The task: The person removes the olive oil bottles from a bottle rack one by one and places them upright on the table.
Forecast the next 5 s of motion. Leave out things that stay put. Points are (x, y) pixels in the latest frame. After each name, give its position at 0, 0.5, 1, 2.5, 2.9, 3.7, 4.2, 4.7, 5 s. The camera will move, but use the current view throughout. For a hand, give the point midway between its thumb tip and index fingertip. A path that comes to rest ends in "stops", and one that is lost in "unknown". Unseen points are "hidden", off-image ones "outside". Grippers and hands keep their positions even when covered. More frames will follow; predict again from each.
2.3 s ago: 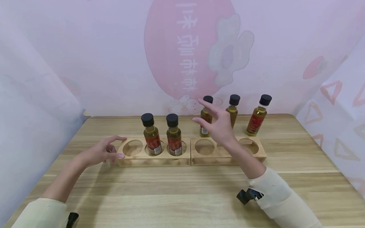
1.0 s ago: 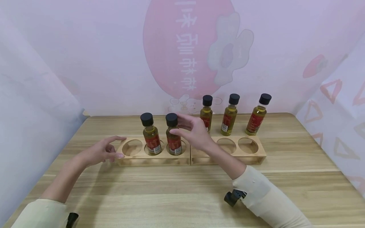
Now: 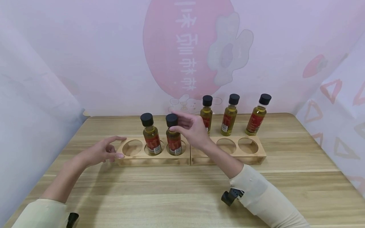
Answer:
olive oil bottle with black cap and red label: (173, 136) (173, 136) (173, 136) (174, 133) (175, 130) (177, 123) (177, 121) (178, 121) (180, 120)
right hand: (164, 120) (164, 120) (164, 122) (166, 117) (167, 113) (170, 109) (172, 108) stops

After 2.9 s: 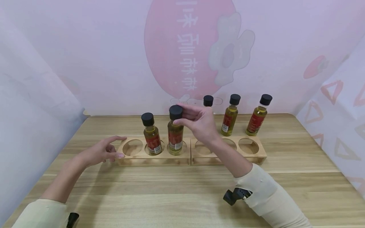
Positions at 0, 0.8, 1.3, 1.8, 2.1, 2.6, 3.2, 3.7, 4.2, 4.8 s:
olive oil bottle with black cap and red label: (176, 130) (178, 123) stops
right hand: (168, 113) (171, 109) (173, 108) (174, 108) (174, 107) (174, 108) (174, 110) (173, 110) (172, 109) (172, 107)

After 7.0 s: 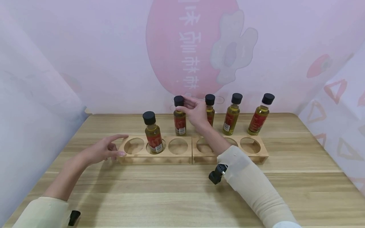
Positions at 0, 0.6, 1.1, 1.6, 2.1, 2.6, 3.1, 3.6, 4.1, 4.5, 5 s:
right hand: (172, 101) (172, 101) (172, 98) (169, 98) (159, 104) (148, 113) (145, 116) (144, 117) stops

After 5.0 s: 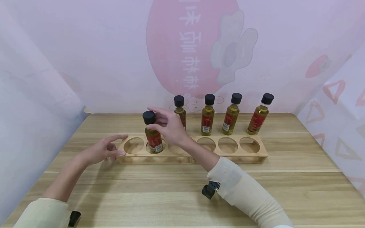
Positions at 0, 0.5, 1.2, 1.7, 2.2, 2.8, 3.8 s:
olive oil bottle with black cap and red label: (153, 133) (153, 133) (153, 133) (153, 133) (152, 131) (154, 123) (155, 119)
right hand: (141, 117) (141, 118) (141, 118) (140, 118) (141, 114) (145, 107) (148, 104)

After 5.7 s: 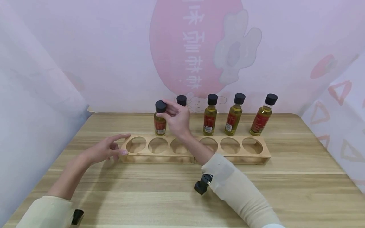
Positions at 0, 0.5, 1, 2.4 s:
right hand: (153, 107) (152, 107) (151, 107) (146, 104)

